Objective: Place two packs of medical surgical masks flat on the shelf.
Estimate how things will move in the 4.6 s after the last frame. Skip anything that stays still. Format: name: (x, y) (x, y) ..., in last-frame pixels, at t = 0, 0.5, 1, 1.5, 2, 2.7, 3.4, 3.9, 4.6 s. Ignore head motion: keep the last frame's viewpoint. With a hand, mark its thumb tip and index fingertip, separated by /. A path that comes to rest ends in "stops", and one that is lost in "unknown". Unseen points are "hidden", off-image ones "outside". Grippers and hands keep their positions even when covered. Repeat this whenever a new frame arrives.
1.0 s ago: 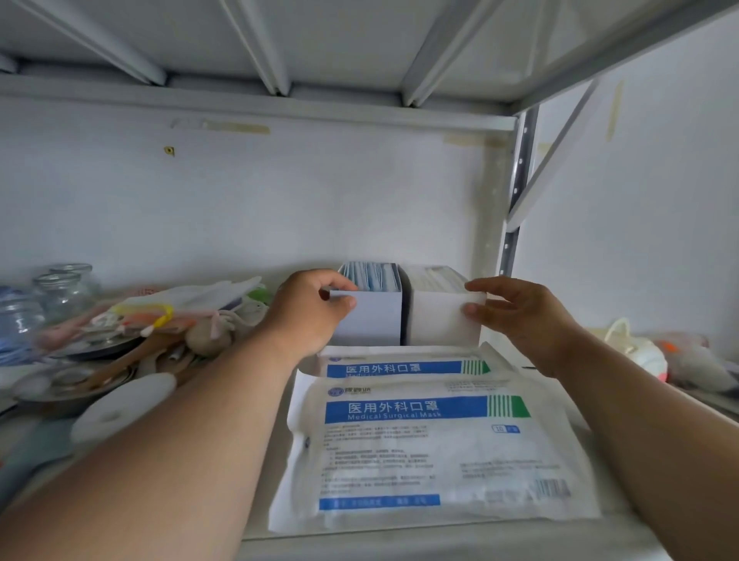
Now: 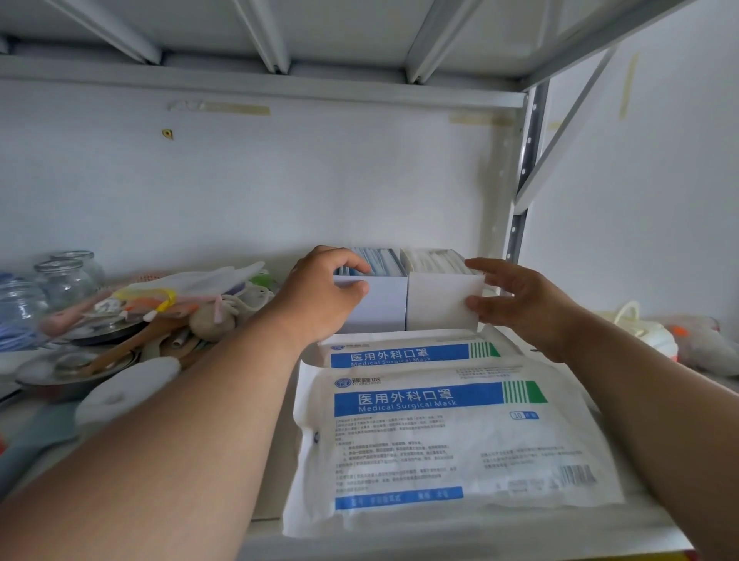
left hand: (362, 279)/(369, 268) (362, 278)/(373, 269) (366, 278)/(366, 275) (366, 274)/(356, 256) (373, 268)/(346, 250) (369, 261)/(353, 250) (445, 431)/(405, 352) (427, 403)/(397, 341) (406, 397)/(379, 330)
right hand: (468, 299)/(464, 266) (477, 285)/(475, 286) (473, 285)/(469, 284) (466, 295)/(468, 265) (464, 296)/(462, 274) (475, 286)/(486, 270) (455, 406)/(446, 336) (443, 394)/(440, 344) (456, 387)/(456, 333)

